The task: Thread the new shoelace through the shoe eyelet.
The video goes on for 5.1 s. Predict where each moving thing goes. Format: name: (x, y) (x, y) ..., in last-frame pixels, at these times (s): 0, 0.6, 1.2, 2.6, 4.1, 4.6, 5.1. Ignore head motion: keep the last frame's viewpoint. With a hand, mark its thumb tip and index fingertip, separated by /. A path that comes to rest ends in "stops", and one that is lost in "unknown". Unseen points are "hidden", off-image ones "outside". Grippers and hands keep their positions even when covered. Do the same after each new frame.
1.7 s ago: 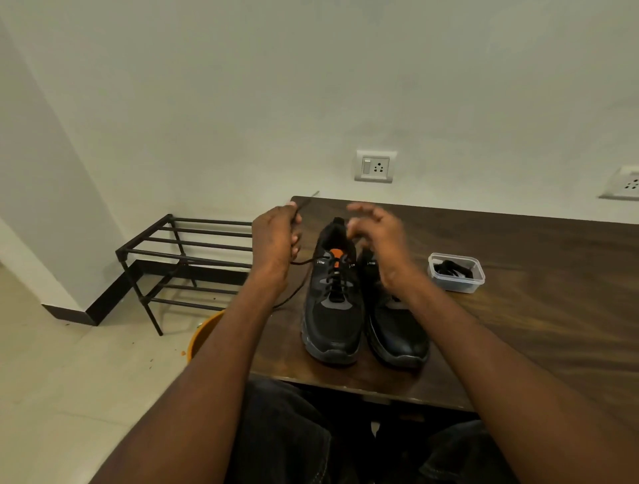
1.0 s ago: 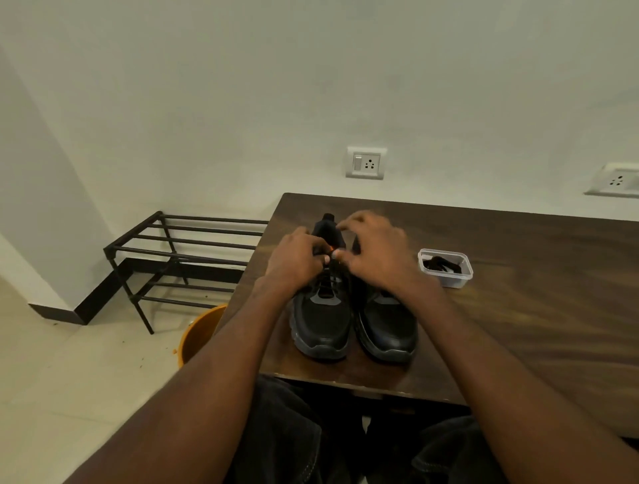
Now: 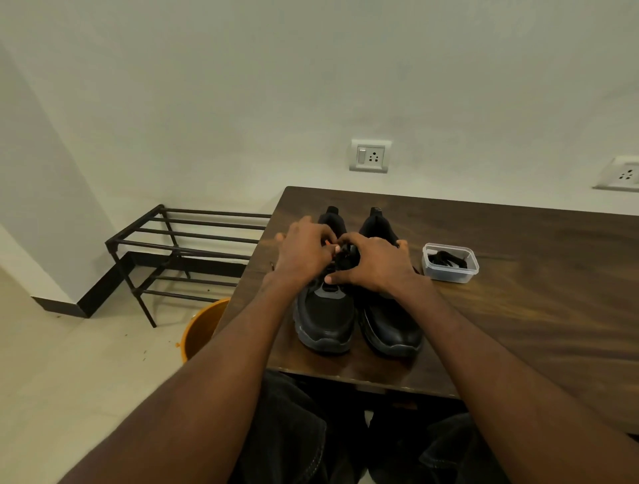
black shoelace: (332, 255) (331, 261) (330, 259) (321, 268) (334, 266) (329, 271) (353, 256)
left hand: (338, 244)/(335, 240) (328, 241)/(329, 241) (326, 244)/(328, 239) (307, 271)/(295, 266) (334, 266)/(329, 240) (333, 266)/(328, 242) (334, 261)/(337, 251)
right hand: (324, 274)/(339, 238) (325, 274)/(341, 238) (323, 274)/(340, 238) (333, 247)/(324, 241) (346, 232)/(343, 234) (333, 247)/(329, 248) (379, 199)/(373, 209)

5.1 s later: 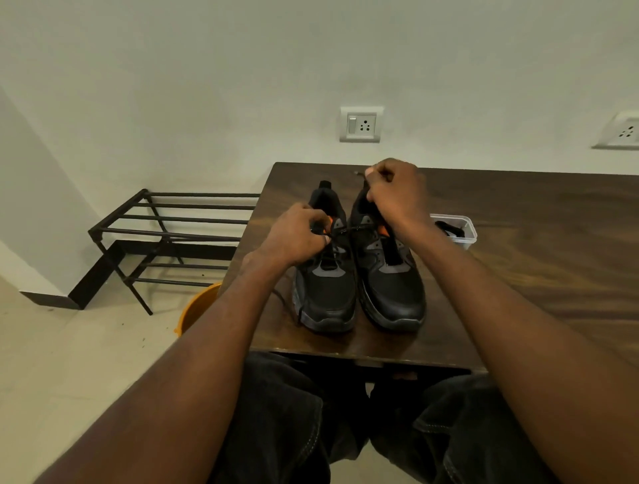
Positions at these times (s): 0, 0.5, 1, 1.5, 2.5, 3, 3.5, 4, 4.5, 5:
black shoelace: (347, 230) (327, 245) (327, 240) (328, 238) (326, 236) (327, 242) (325, 240) (274, 258) (281, 302) (281, 298)
left hand: (328, 237)/(330, 226) (328, 232)/(327, 228) (323, 221)/(324, 219) (325, 221)/(330, 224) (320, 205)/(325, 209) (324, 231)/(325, 226) (320, 226)/(317, 227) (272, 207)/(281, 205) (325, 245)/(328, 216) (328, 251)/(321, 209)
right hand: (373, 167)/(366, 179) (326, 231)/(332, 202) (320, 262)/(325, 216) (329, 269)/(330, 213) (330, 269)/(332, 213) (329, 270)/(331, 211) (328, 270)/(330, 213) (329, 267)/(330, 213) (326, 236)/(323, 229) (337, 219)/(329, 213)

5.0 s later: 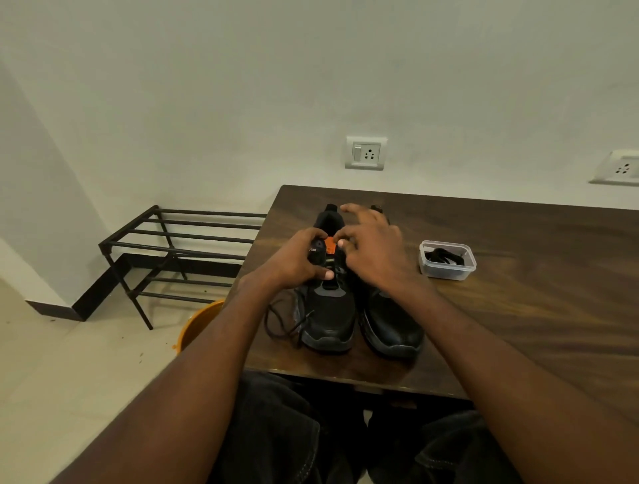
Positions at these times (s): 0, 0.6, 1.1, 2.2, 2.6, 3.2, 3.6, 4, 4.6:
black shoelace: (282, 319) (282, 320) (290, 319) (345, 247) (335, 245) (331, 262) (339, 249) (340, 257) (345, 257)
left hand: (330, 274)/(324, 233) (331, 275)/(323, 235) (333, 275)/(324, 236) (333, 273)/(325, 234) (332, 273)/(324, 235) (333, 276)/(324, 237) (335, 274)/(332, 239) (341, 272)/(338, 251) (339, 265)/(342, 258)
right hand: (339, 244)/(332, 238) (339, 238)/(332, 230) (337, 246)/(333, 229) (371, 233)/(381, 204) (350, 226)/(342, 227) (332, 251)/(326, 244) (353, 232)/(350, 240) (362, 234)/(356, 235) (360, 239)/(359, 239)

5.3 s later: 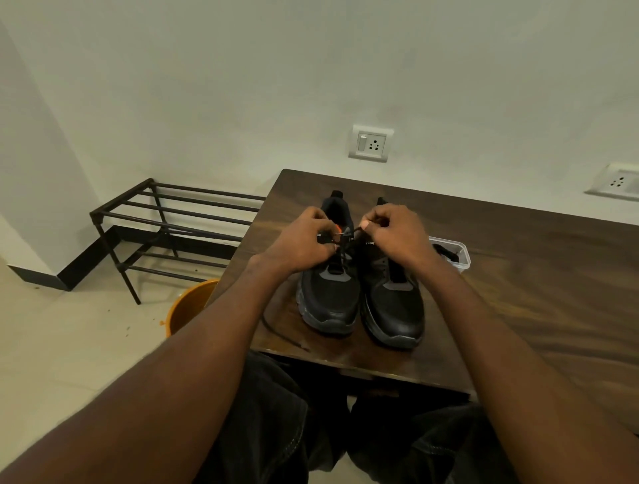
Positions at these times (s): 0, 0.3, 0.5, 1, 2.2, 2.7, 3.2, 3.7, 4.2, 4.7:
black shoelace: (344, 239) (347, 253) (334, 254) (335, 260) (336, 258) (336, 258) (314, 257) (337, 252) (339, 253) (293, 264)
left hand: (337, 247)/(339, 239) (341, 247)/(337, 251) (335, 245)/(333, 245) (338, 247)/(334, 244) (336, 250)/(335, 246) (346, 241)/(336, 238) (327, 199)/(334, 204) (330, 239)/(330, 242) (339, 249)/(340, 245) (300, 214)/(315, 217)
right hand: (365, 225)/(361, 231) (364, 243)/(366, 234) (338, 278)/(337, 228) (329, 271)/(335, 222) (332, 276)/(338, 221) stops

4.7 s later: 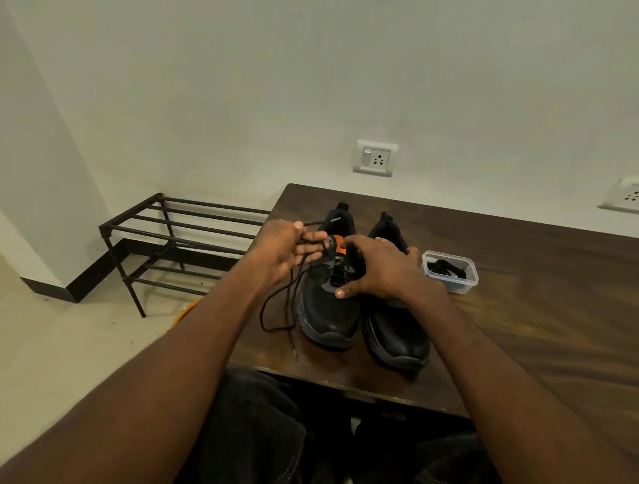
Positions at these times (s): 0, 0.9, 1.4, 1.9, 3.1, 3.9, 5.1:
black shoelace: (294, 279) (282, 312) (280, 312) (290, 318) (339, 252) (346, 265) (339, 272)
left hand: (301, 229)/(315, 232) (333, 287)/(337, 239) (332, 285)/(328, 230) (334, 284)/(328, 231) (336, 283)/(327, 235) (342, 268)/(342, 265) (340, 262)/(336, 259)
right hand: (336, 292)/(342, 240) (340, 260)/(336, 255) (333, 266)/(333, 248) (340, 258)/(334, 251) (361, 237)/(355, 233) (356, 266)/(356, 244) (330, 296)/(340, 242)

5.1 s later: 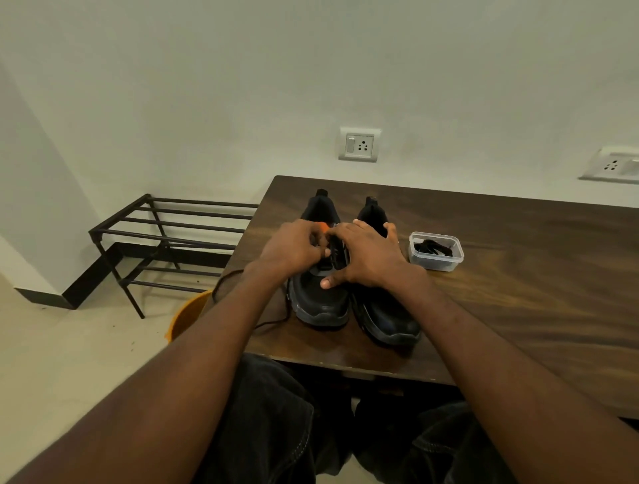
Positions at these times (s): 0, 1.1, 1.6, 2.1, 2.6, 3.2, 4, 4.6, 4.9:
black shoelace: (327, 257) (296, 254) (324, 261) (286, 266) (282, 300) (281, 295) (333, 234) (338, 225) (279, 292)
left hand: (328, 248)/(324, 246) (295, 209)/(306, 210) (324, 251)/(323, 252) (284, 234)/(283, 245) (320, 274)/(323, 225) stops
right hand: (320, 281)/(327, 228) (320, 282)/(326, 228) (320, 282)/(326, 230) (320, 279)/(324, 234) (321, 254)/(324, 244) (320, 255)/(318, 243) (359, 223)/(359, 204) (350, 236)/(347, 208) (322, 255)/(319, 244)

